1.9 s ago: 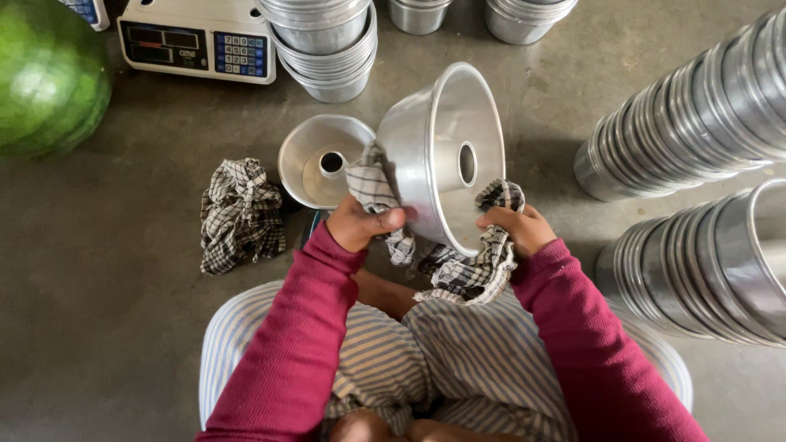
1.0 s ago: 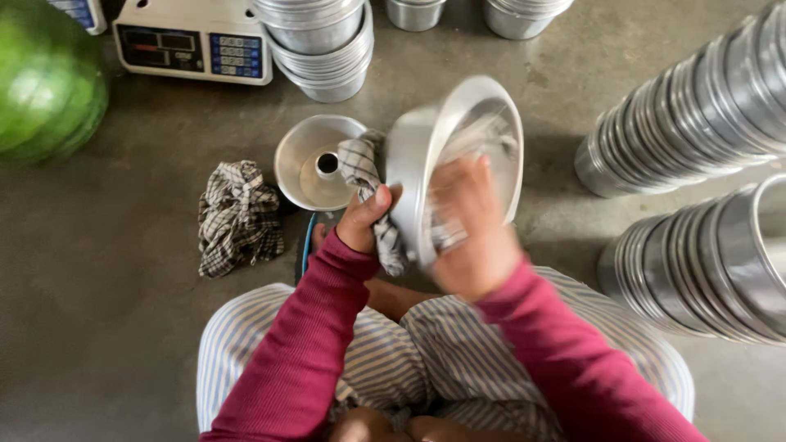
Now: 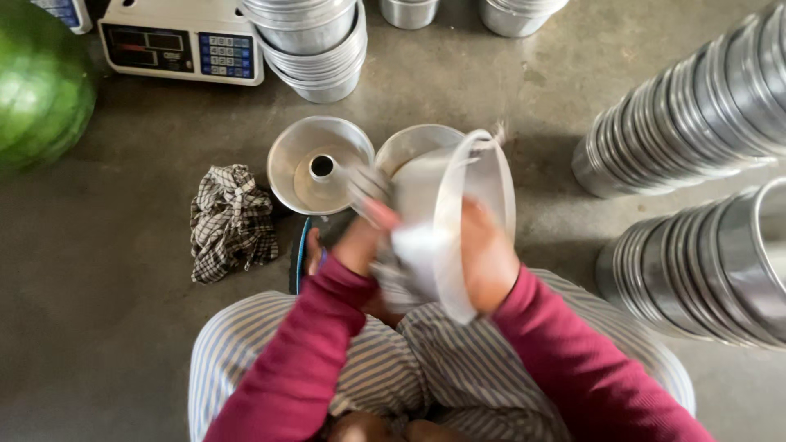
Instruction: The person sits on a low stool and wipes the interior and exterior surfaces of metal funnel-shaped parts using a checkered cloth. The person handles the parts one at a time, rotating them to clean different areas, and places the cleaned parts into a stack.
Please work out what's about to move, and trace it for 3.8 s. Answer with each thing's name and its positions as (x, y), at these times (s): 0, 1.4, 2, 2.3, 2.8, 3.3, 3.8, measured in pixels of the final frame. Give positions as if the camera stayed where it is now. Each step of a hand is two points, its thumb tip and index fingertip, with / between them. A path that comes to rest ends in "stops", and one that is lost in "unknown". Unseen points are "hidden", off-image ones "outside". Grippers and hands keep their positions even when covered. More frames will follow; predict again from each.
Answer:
aluminium tube cake pan: (452, 223) (444, 238) (438, 234) (428, 237) (446, 240) (463, 235) (421, 200)
checkered cloth: (381, 227) (388, 247) (361, 237) (352, 240) (359, 248) (369, 231) (326, 216)
checkered cloth: hidden hidden hidden (464, 231) (515, 174) (586, 179) (513, 204)
left hand: (440, 249)/(436, 218) (412, 249)/(422, 225) (394, 234)/(423, 218) (384, 248)/(398, 220) (374, 241)/(417, 225) (386, 224)/(423, 215) (347, 215)/(381, 190)
right hand: (416, 256)/(435, 200) (415, 229)/(418, 204) (405, 249)/(406, 217) (466, 193)/(451, 185) (486, 187)/(515, 149) (531, 163)/(553, 133) (477, 246)/(482, 186)

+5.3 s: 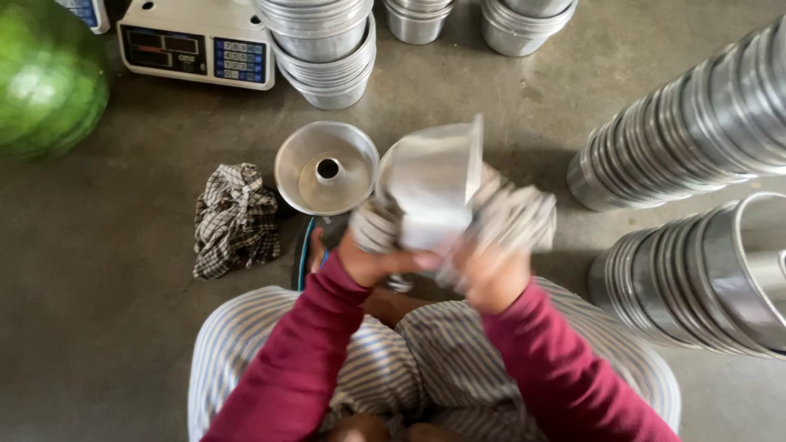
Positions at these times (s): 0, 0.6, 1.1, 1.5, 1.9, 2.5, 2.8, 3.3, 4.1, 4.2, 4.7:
aluminium tube cake pan: (436, 184) (430, 209) (433, 213) (624, 174) outside (765, 271) stops
checkered cloth: (375, 227) (355, 214) (349, 200) (502, 222) (578, 231) (359, 223) (382, 195) (384, 187) (399, 174) (403, 176) (409, 187)
checkered cloth: (513, 223) (474, 280) (481, 284) (754, 318) outside (526, 209) (496, 200) (500, 194) (502, 205) (509, 197) (521, 186)
left hand: (415, 255)/(415, 195) (401, 232)/(393, 198) (370, 201)/(394, 192) (525, 176)/(518, 185) (601, 200)/(608, 190) (374, 207)/(354, 200) (392, 195)/(373, 187) (385, 189)/(370, 186) (389, 186)/(379, 167) (391, 186)/(385, 163) (400, 195)/(390, 175)
right hand: (444, 254)/(446, 216) (423, 278)/(413, 252) (435, 280)/(429, 255) (672, 281)/(681, 249) outside (506, 204)/(510, 203) (470, 197)/(485, 197) (473, 189)/(486, 185) (478, 198)/(493, 196) (481, 185)/(498, 186) (497, 170)/(515, 171)

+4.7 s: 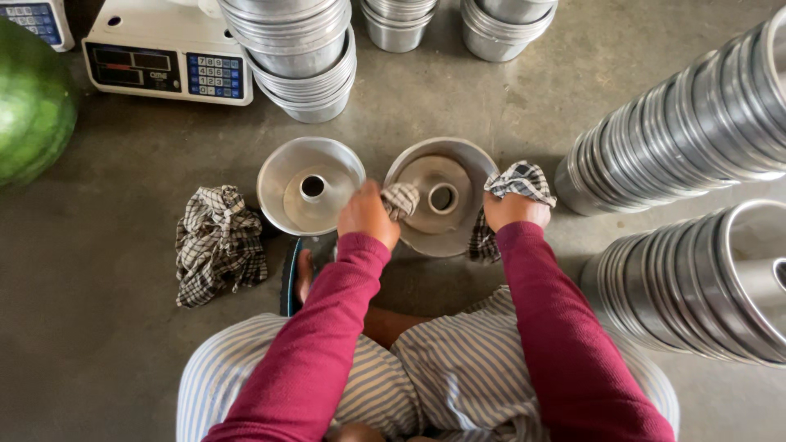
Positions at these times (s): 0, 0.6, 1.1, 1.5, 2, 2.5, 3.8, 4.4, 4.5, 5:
aluminium tube cake pan: (442, 196) (441, 191) (451, 177) (450, 175) (456, 184) (467, 178) (453, 195) (450, 217) (449, 215) (454, 233)
checkered cloth: (398, 203) (394, 196) (381, 204) (382, 225) (362, 225) (354, 188) (393, 195) (395, 219) (386, 215) (397, 224)
checkered cloth: (513, 196) (506, 208) (524, 205) (538, 222) (540, 224) (497, 258) (468, 268) (470, 281) (488, 272) (517, 194)
left hand: (390, 210)/(378, 191) (393, 204)/(381, 178) (395, 197)/(376, 175) (399, 215)/(388, 189) (359, 198)/(355, 206) (325, 177)/(353, 173) (371, 198)/(374, 149) (390, 239)/(387, 186) (379, 222)/(387, 186) (389, 219)/(410, 214)
right hand: (488, 181)/(507, 181) (492, 184)/(504, 188) (500, 196)/(509, 193) (507, 207)/(518, 204) (510, 210)/(519, 207) (515, 224)/(505, 215) (469, 230)/(464, 230) (456, 253)/(474, 259) (479, 238)/(491, 239) (494, 215)/(483, 181)

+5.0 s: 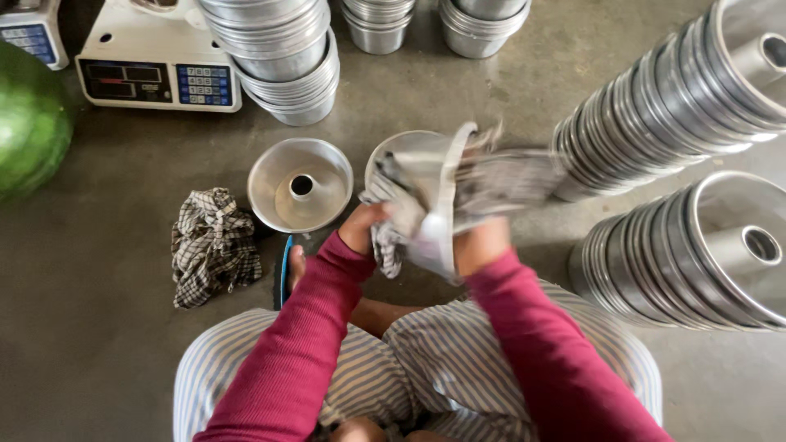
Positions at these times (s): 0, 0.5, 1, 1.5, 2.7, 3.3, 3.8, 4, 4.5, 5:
aluminium tube cake pan: (436, 203) (490, 230) (481, 233) (479, 231) (437, 220) (482, 240) (466, 236) (432, 229) (408, 206) (442, 215)
checkered cloth: (393, 215) (447, 242) (439, 247) (435, 246) (399, 252) (430, 257) (410, 251) (356, 239) (357, 224) (373, 231)
checkered cloth: (504, 178) hidden hidden hidden hidden (549, 195) (524, 175) (475, 242) (437, 228) (479, 290)
left hand: (386, 209)/(405, 205) (443, 284)/(425, 225) (437, 279)/(433, 228) (434, 272)/(431, 225) (405, 227)/(412, 214) (434, 286)/(421, 238) (405, 266)/(412, 228) (357, 227)/(375, 219) (360, 214)/(377, 211) (372, 208)/(392, 203)
right hand: (482, 198)/(471, 168) (448, 223)/(447, 190) (445, 221)/(434, 207) (444, 212)/(438, 189) (412, 262)/(409, 221) (439, 233)/(439, 190) (452, 233)/(449, 193) (490, 217)/(487, 178) (417, 258)/(400, 221) (451, 286)/(436, 248)

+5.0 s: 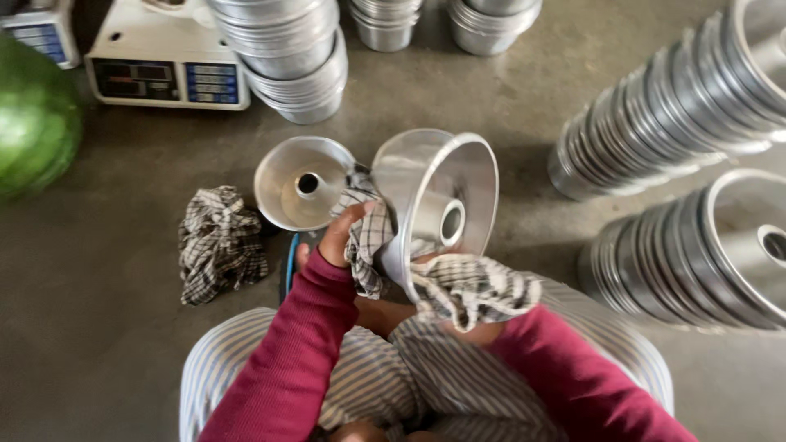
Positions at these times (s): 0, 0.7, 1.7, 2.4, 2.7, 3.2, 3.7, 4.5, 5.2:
aluminium tube cake pan: (436, 215) (749, 231) (720, 250) stops
aluminium tube cake pan: (408, 150) (408, 150) (413, 185) (411, 226) (412, 217) (422, 195) (408, 185) (407, 201) (457, 165)
checkered cloth: (366, 233) (474, 236) (365, 209) (362, 205) (364, 209) (351, 208) (299, 198) (256, 166) (287, 201)
checkered cloth: (473, 290) outside (492, 202) (480, 193) (486, 204) (505, 189) (500, 223) (497, 225) (514, 225)
left hand: (364, 210)/(384, 204) (448, 197)/(470, 203) (372, 205)/(356, 199) (370, 218)/(355, 206) (364, 227)/(353, 213) (363, 188)/(344, 180) (280, 159)/(275, 163) (201, 180)/(215, 140) (268, 188)/(291, 173)
right hand: (444, 287)/(428, 249) (723, 253)/(735, 195) (464, 200)/(474, 199) (452, 202)/(462, 197) (454, 195)/(464, 200) (476, 189)/(480, 190) (469, 204)/(481, 200) (465, 206)/(475, 201) (506, 234)/(501, 212)

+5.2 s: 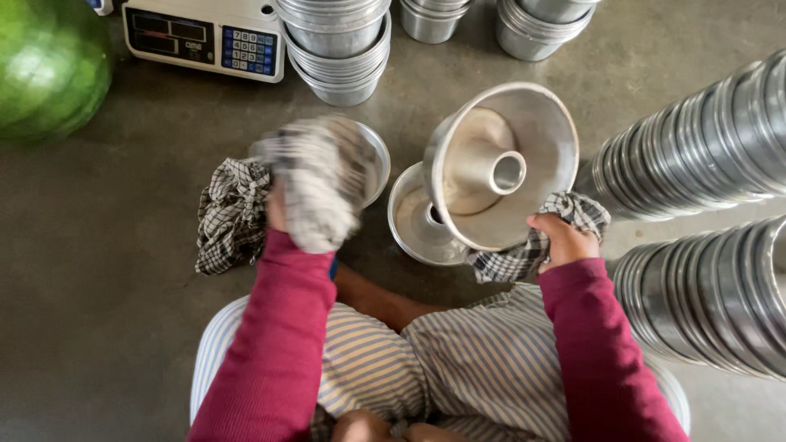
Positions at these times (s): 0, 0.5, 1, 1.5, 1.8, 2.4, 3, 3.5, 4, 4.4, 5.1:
aluminium tube cake pan: (501, 167) (462, 190) (442, 177) (477, 187) (407, 140) (480, 205) (463, 207) (505, 232) (465, 214) (483, 230) (485, 236)
checkered cloth: (317, 182) (402, 220) (388, 207) (410, 234) (348, 231) (416, 218) (407, 214) (442, 241) (419, 236) (433, 242) (419, 220)
checkered cloth: (547, 236) (519, 246) (553, 225) (543, 243) (574, 205) (534, 190) (510, 201) (512, 187) (515, 173) hidden hidden
left hand: (300, 166)/(325, 153) (402, 215)/(410, 193) (383, 186)/(397, 182) (393, 192)/(410, 187) (392, 198)/(402, 192) (428, 210)/(429, 186) (445, 225)/(440, 187) (472, 265)/(474, 221) (459, 241)/(459, 195) (462, 263)/(467, 229) (451, 285)/(457, 229)
right hand: (536, 244)/(535, 220) (487, 239)/(489, 233) (559, 225)/(580, 192) (564, 202)/(559, 175) (617, 202)/(615, 190) (470, 225)/(476, 180) (473, 215)/(473, 180) (473, 206)/(471, 177) (451, 229)/(451, 199) (457, 231)/(457, 202) (459, 224)/(460, 196)

